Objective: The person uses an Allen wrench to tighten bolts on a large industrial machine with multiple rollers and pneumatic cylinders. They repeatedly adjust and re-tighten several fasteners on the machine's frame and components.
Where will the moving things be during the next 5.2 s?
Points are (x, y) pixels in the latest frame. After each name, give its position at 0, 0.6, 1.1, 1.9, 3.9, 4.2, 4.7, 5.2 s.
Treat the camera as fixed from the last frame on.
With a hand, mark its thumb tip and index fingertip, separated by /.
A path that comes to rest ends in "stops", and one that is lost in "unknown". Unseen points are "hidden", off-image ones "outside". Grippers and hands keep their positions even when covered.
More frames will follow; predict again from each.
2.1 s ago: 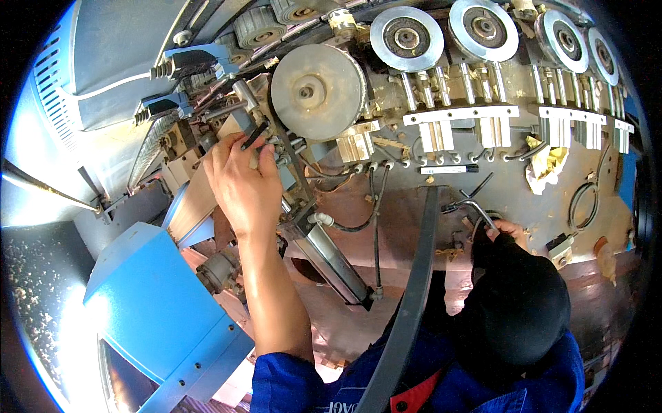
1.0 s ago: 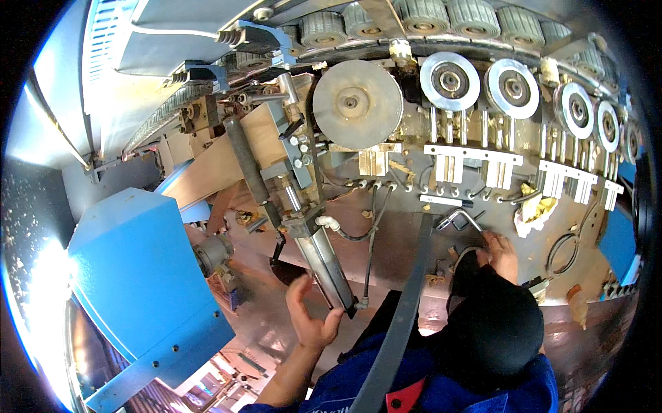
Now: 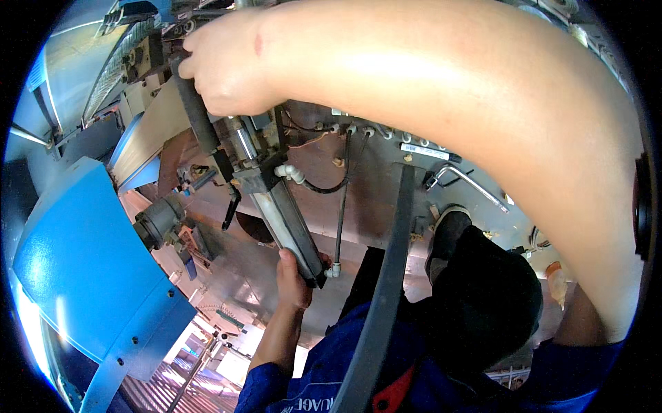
right hand: (242, 88)/(235, 81) (253, 88)/(245, 81) (253, 86)/(246, 81) (244, 102)/(244, 96) (254, 102)/(251, 95) (253, 101)/(251, 94) (242, 94)/(242, 90) (242, 87)/(240, 84)

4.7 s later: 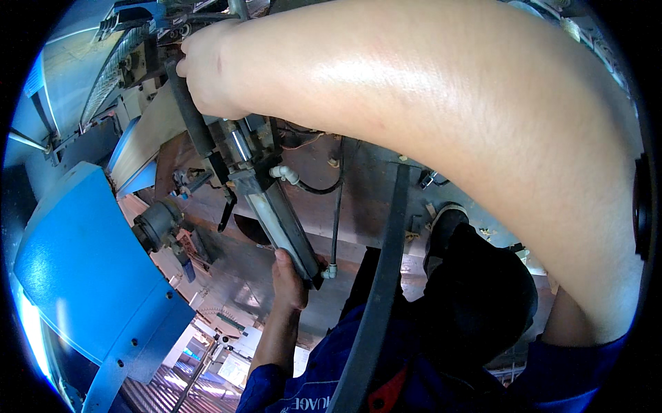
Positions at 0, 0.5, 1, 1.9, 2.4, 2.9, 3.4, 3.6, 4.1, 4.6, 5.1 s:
right hand: (233, 99)/(234, 95) (234, 92)/(232, 88) (234, 96)/(236, 93) (235, 94)/(236, 92) (234, 97)/(232, 94) (234, 100)/(228, 93) (236, 97)/(232, 92) (240, 93)/(236, 88) (231, 119)/(236, 111) (241, 121)/(241, 99) (249, 122)/(245, 99)

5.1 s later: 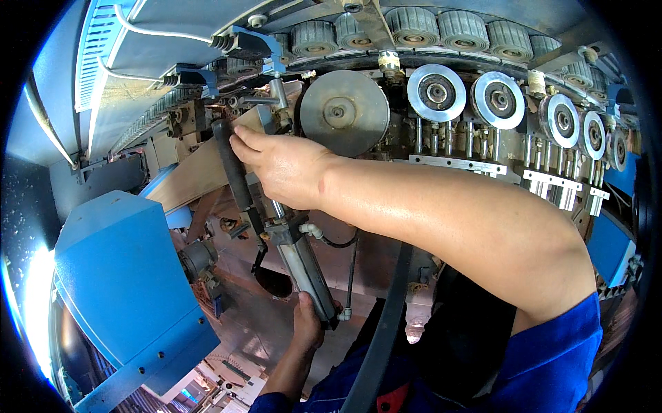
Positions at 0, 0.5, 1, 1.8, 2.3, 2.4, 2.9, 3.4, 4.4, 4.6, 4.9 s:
silver L-shaped socket wrench: (429, 230) (429, 230) (429, 230) (429, 230) (429, 230) (429, 230) (429, 230) (429, 230) (376, 189) (365, 133) (336, 127)
right hand: (285, 186)/(281, 166) (285, 182)/(285, 169) (272, 165)/(277, 161) (342, 245)/(355, 238) (325, 209)/(318, 194) (307, 192)/(303, 177) (290, 186)/(290, 178) (327, 220)/(329, 214) (405, 192)/(381, 170) (364, 139)/(336, 127) (337, 133)/(318, 131)

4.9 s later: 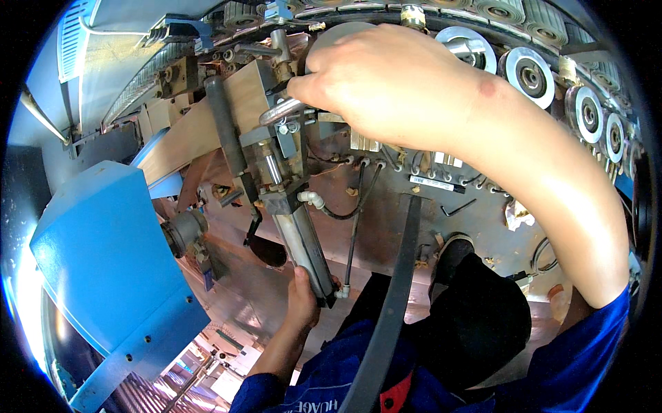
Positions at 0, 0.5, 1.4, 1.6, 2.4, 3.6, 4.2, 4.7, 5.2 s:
silver L-shaped socket wrench: (346, 83) (360, 103) (298, 182) (260, 218) (337, 105) hidden (282, 177) (345, 103) (337, 64)
right hand: (349, 89)/(326, 86) (338, 111)/(327, 103) (290, 194)/(302, 167) (274, 243)/(281, 213) (325, 116)/(331, 109) (326, 114)/(334, 116) (273, 189)/(290, 181) (324, 115)/(338, 108) (308, 99)/(320, 95)

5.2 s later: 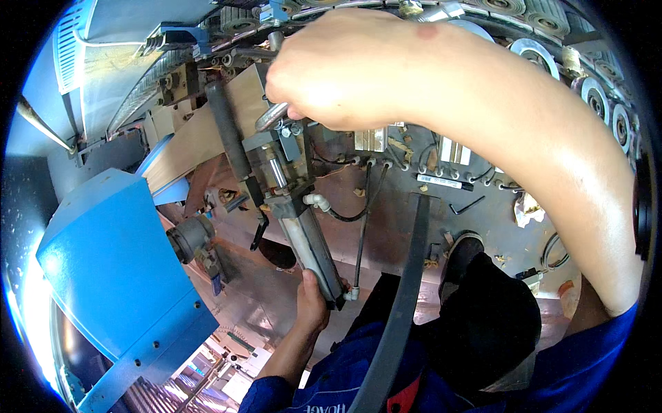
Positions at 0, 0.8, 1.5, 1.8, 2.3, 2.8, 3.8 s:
silver L-shaped socket wrench: (336, 64) (343, 65) (282, 202) (435, 229) (488, 228) stops
left hand: (301, 271)/(335, 273) (301, 270)/(333, 270) (302, 267)/(325, 262) (301, 270)/(330, 266) (299, 267)/(331, 265) (298, 264)/(327, 260) (279, 117)/(269, 111)
right hand: (308, 101)/(321, 97) (309, 98)/(318, 98) (268, 223)/(285, 215) (428, 241)/(436, 230) (477, 233)/(481, 227) (473, 239)/(476, 227) (456, 256)/(456, 246)

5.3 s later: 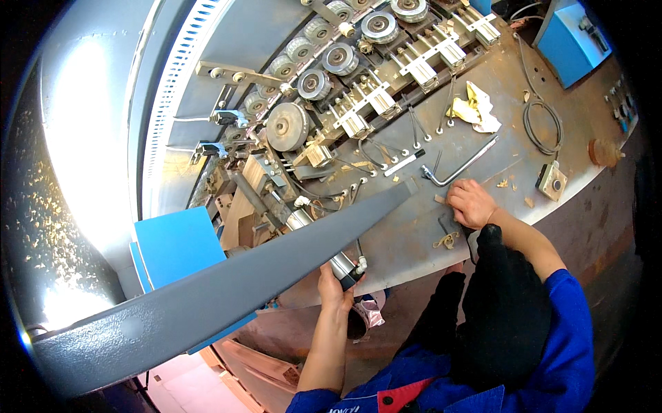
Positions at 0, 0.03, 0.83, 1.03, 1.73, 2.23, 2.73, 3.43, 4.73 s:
silver L-shaped socket wrench: (463, 167) (463, 167) (459, 166) (462, 165) (462, 164) (318, 142) (266, 145) stops
left hand: (317, 257)/(341, 254) (317, 257)/(341, 255) (321, 250)/(346, 248) (324, 249)/(349, 245) (332, 254)/(352, 240) stops
right hand: (458, 209)/(452, 203) (458, 209)/(452, 203) (457, 165)/(458, 153) (456, 164)/(457, 149) (461, 169)/(462, 160) (322, 147)/(324, 138) (267, 150)/(270, 137) (264, 148)/(261, 138) (260, 153)/(267, 140)

